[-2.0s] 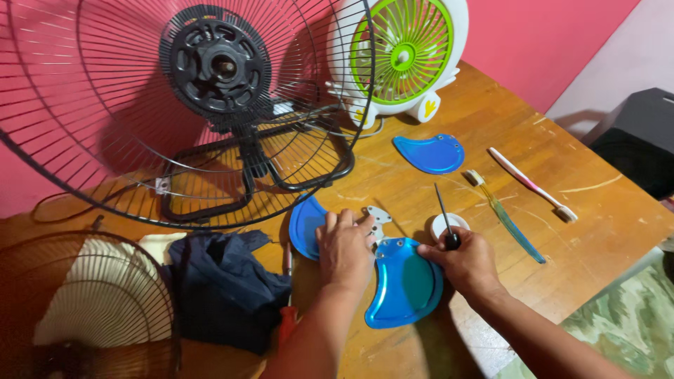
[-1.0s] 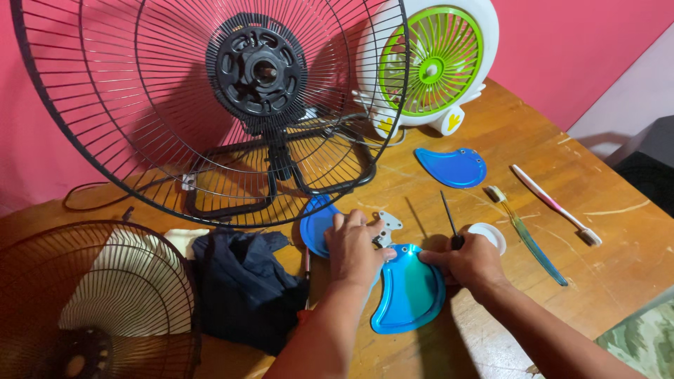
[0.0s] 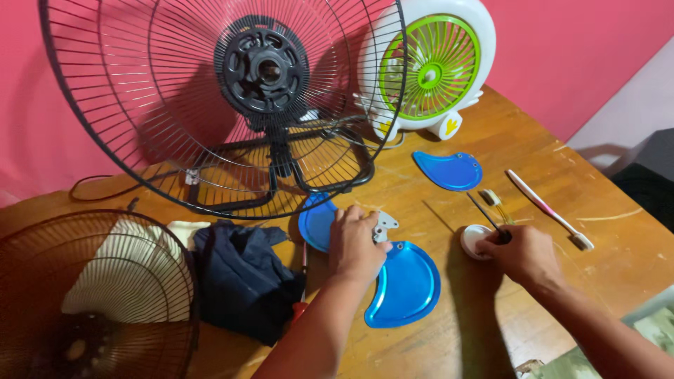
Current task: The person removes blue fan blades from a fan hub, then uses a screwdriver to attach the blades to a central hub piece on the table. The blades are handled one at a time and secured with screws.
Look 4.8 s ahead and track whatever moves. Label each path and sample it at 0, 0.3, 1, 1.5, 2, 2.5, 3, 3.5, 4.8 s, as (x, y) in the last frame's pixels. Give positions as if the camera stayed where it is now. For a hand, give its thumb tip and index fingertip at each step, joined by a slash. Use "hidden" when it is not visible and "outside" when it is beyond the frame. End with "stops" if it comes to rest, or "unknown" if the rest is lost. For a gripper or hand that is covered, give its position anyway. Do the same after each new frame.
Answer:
black-handled screwdriver: (501, 233) (501, 225) (463, 245) (455, 242) (422, 236) (420, 235) (423, 234) (473, 254) (439, 258)
left hand: (388, 245)/(379, 214) (356, 254)/(356, 236) (402, 302)/(400, 277) (397, 305)/(399, 288) (394, 312)/(397, 299) (392, 318)/(395, 308) (391, 307)/(395, 303) (391, 248)/(398, 238) (388, 248)/(392, 250)
right hand: (481, 248)/(491, 246) (483, 238)/(493, 237) (437, 259)/(438, 256) (429, 255)/(431, 254) (401, 255)/(404, 249) (398, 256)/(406, 257) (397, 257)/(408, 253) (470, 269)/(479, 251) (442, 274)/(435, 251)

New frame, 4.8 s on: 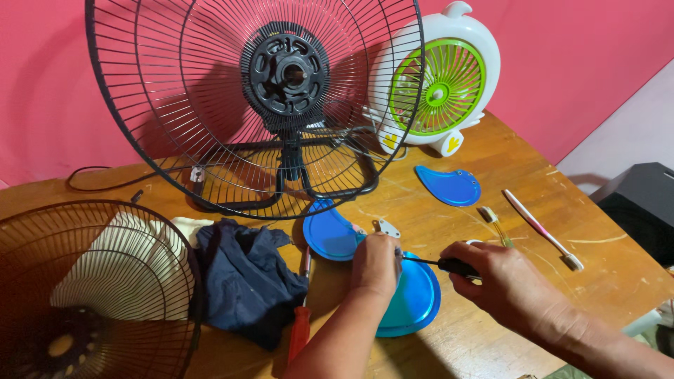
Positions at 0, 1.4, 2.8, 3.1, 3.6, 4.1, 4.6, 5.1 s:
black-handled screwdriver: (448, 264) (434, 245) (445, 257) (453, 262) (470, 272) (464, 271) (454, 270) (436, 240)
left hand: (392, 253)/(397, 256) (393, 252)/(393, 263) (403, 243)/(402, 235) (404, 240)/(405, 231) (398, 243)/(398, 248) (397, 254)/(405, 252) (399, 248)/(400, 249) (394, 251)/(398, 249)
right hand: (449, 279)/(444, 257) (432, 254)/(441, 239) (451, 261)/(449, 267) (456, 267)/(452, 271) (469, 283)/(473, 278) (461, 284)/(468, 263) (451, 282)/(455, 261) (437, 250)/(434, 239)

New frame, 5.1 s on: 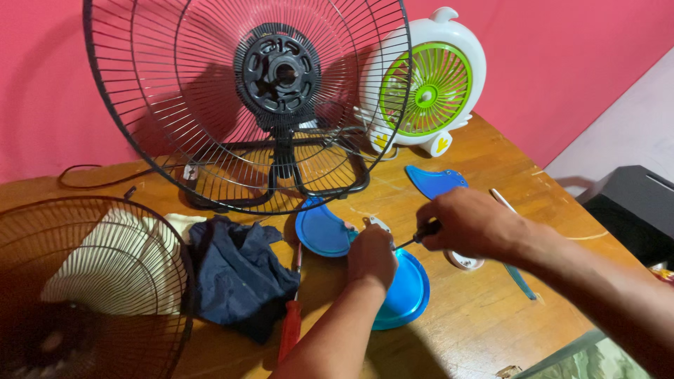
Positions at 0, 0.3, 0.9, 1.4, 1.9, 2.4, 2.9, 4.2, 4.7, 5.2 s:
black-handled screwdriver: (424, 233) (407, 222) (419, 217) (406, 218) (402, 226) (393, 222) (401, 220) (409, 222) (402, 226) (407, 219)
left hand: (385, 246)/(389, 244) (384, 244)/(387, 247) (386, 247)/(391, 249) (383, 246)/(388, 247) (384, 242)/(388, 245) (387, 247)/(387, 244) (389, 246)/(390, 244) (388, 244)/(403, 231) (390, 243)/(388, 243) (388, 244)/(391, 242)
right hand: (426, 242)/(423, 233) (407, 230)/(417, 218) (415, 232)/(419, 222) (406, 229)/(415, 216) (410, 235)/(404, 222) (387, 231)/(390, 213) (397, 229)/(409, 211) (402, 226)/(422, 212) (395, 241)/(385, 215) (395, 233)/(407, 213)

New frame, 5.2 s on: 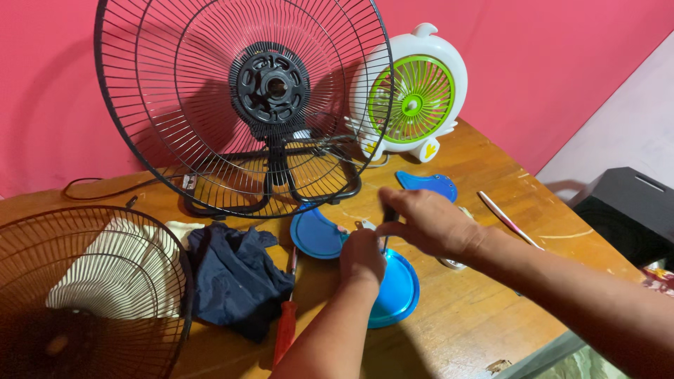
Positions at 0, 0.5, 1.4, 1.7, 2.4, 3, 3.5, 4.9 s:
black-handled screwdriver: (389, 219) (394, 217) (406, 246) (409, 240) (394, 233) (388, 224) (387, 223) (384, 242)
left hand: (376, 247)/(379, 245) (370, 246)/(368, 238) (372, 239)/(371, 238) (372, 241)/(373, 242) stops
right hand: (377, 233)/(389, 214) (386, 232)/(403, 212) (408, 250)/(426, 242) (414, 249)/(413, 228) (385, 227)/(404, 213) (386, 230)/(375, 212) (379, 231)/(392, 213) (381, 246)/(396, 234)

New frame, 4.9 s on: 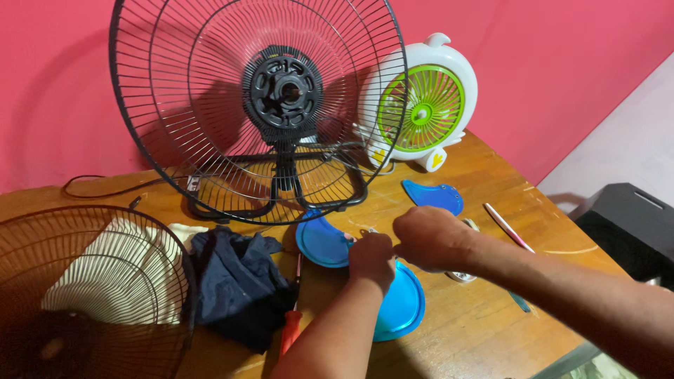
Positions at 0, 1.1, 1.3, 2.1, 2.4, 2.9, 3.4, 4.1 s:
black-handled screwdriver: (399, 252) (462, 252) (442, 261) (436, 290) (431, 290) (445, 279) (456, 303) (458, 232)
shiny teal-blue fan blade: (398, 302) (399, 304) (400, 301) (385, 314) (386, 314) (393, 316) (402, 330) (406, 324)
metal hub with blue fan blade: (323, 241) (320, 236) (336, 238) (327, 233) (336, 232) (341, 235) (361, 234) (411, 223)
left hand: (390, 250)/(386, 253) (347, 242)/(345, 240) (345, 240)/(339, 233) (359, 243)/(361, 245) (352, 245)/(328, 230) (352, 234)/(300, 222) (391, 244)/(382, 242) (425, 256)/(412, 255)
right hand: (395, 256)/(411, 244) (450, 272)/(450, 269) (426, 283)/(429, 280) (418, 316)/(433, 314) (417, 316)/(431, 312) (425, 309)/(437, 298) (434, 335)/(452, 324) (430, 253)/(446, 248)

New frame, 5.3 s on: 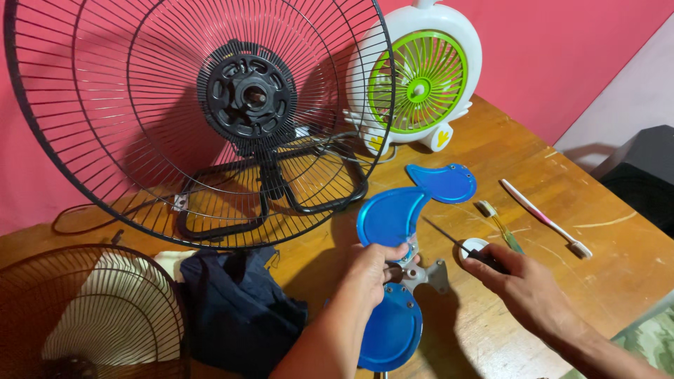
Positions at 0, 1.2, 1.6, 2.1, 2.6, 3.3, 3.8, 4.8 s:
black-handled screwdriver: (479, 256) (460, 265) (458, 266) (445, 254) (456, 237) (444, 226) stops
shiny teal-blue fan blade: (390, 328) (384, 320) (387, 320) (386, 321) (383, 320) (381, 319) (377, 316) (376, 313)
left hand: (407, 247)/(406, 240) (402, 247)/(391, 243) (403, 248)/(395, 246) (404, 252)/(397, 249) (402, 255)/(395, 249) (403, 256)/(395, 249) (399, 256)/(392, 249) (398, 253)/(388, 248)
right hand: (466, 259)/(475, 266) (456, 276)/(462, 255) (455, 277)/(460, 258) (449, 267)/(442, 249) (461, 240)/(466, 229) (445, 241)/(449, 217) (449, 238)/(451, 218) (442, 245)/(441, 207)

